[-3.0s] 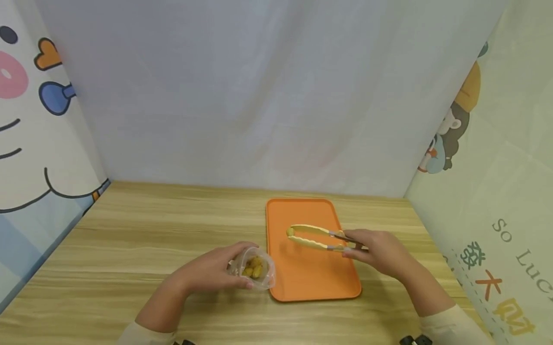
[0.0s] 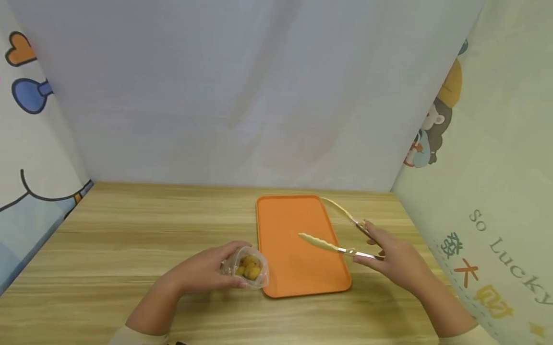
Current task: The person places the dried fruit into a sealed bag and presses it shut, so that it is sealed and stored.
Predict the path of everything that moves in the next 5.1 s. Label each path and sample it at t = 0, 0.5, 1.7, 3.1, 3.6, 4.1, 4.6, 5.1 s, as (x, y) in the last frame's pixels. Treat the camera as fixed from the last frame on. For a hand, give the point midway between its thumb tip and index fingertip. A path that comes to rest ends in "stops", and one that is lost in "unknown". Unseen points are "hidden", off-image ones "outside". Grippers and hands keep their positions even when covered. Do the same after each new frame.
clear zip bag with dried fruit: (245, 267) (256, 258) (252, 257) (249, 247) (249, 248) (250, 250) (252, 253) (249, 250)
yellow and metal tongs: (356, 239) (385, 237) (385, 249) (377, 242) stops
left hand: (249, 258) (258, 249) (255, 247) (247, 236) (246, 233) (248, 235) (249, 238) (242, 229)
right hand: (350, 236) (377, 232) (376, 240) (299, 223) (266, 238) (267, 246) (271, 245) (274, 233)

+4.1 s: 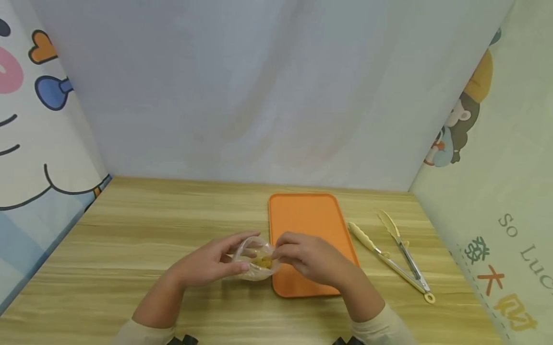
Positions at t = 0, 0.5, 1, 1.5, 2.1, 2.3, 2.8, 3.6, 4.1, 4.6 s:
clear zip bag with dried fruit: (255, 260) (257, 263) (253, 259) (252, 256) (252, 262) (251, 265) (252, 258) (257, 255) (270, 261) (248, 258)
left hand: (252, 244) (254, 247) (245, 238) (241, 234) (244, 239) (240, 255) (222, 269) (225, 267) (245, 238) (238, 227)
right hand: (272, 255) (277, 253) (280, 240) (281, 237) (273, 250) (272, 248) (275, 240) (290, 232) (294, 239) (282, 238)

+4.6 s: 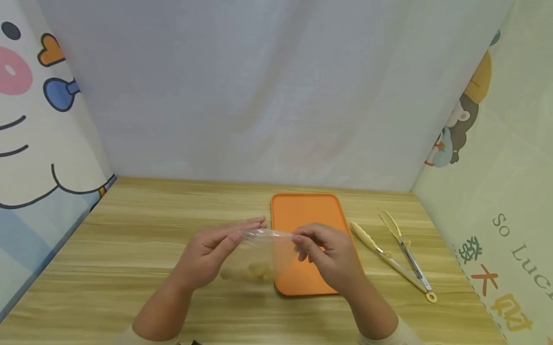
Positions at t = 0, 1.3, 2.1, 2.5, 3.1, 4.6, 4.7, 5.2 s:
clear zip bag with dried fruit: (257, 256) (245, 245) (250, 260) (249, 266) (254, 262) (258, 269) stops
left hand: (247, 226) (219, 206) (248, 228) (256, 234) (248, 234) (232, 244) (232, 244) (237, 245)
right hand: (289, 237) (268, 278) (277, 243) (273, 250) (288, 245) (293, 247) (293, 246) (289, 248)

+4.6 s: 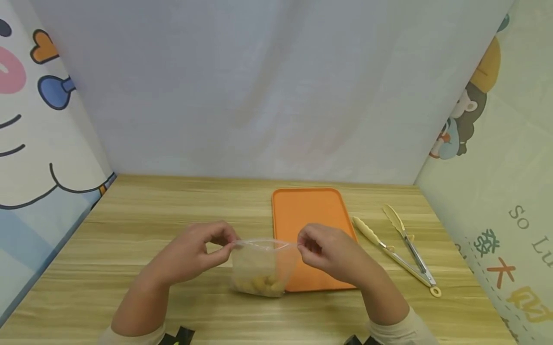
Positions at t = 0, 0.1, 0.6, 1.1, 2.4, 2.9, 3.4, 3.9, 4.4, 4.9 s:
left hand: (234, 243) (235, 242) (239, 244) (238, 244) (247, 249) (249, 251) (249, 250) (254, 253) stops
right hand: (297, 244) (297, 244) (293, 246) (294, 247) (287, 250) (284, 252) (284, 252) (282, 254) (283, 255) (277, 255)

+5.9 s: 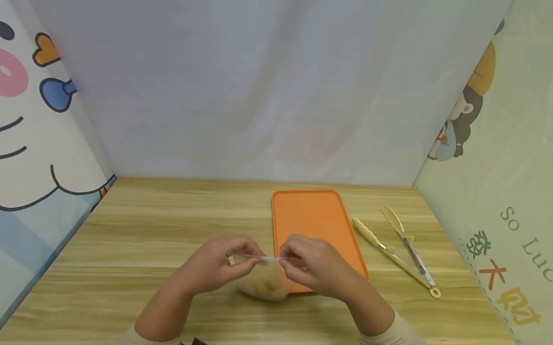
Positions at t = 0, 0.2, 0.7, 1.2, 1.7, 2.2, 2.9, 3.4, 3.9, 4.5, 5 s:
left hand: (258, 255) (257, 255) (259, 255) (261, 256) (265, 256) (270, 258) (270, 257) (264, 254) (259, 250) (250, 244) (244, 242)
right hand: (280, 256) (279, 255) (278, 255) (279, 256) (278, 255) (278, 257) (279, 255) (284, 253) (287, 251) (292, 245) (295, 243)

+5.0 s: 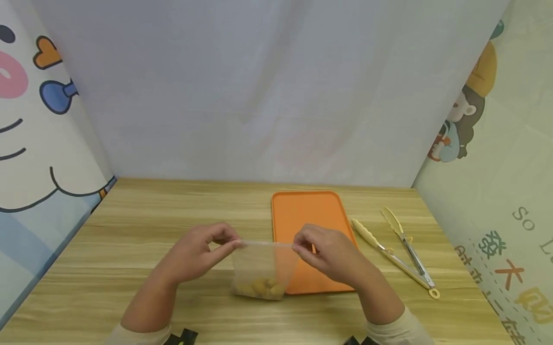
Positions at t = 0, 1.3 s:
clear zip bag with dried fruit: (262, 270) (254, 288)
left hand: (239, 242) (224, 250)

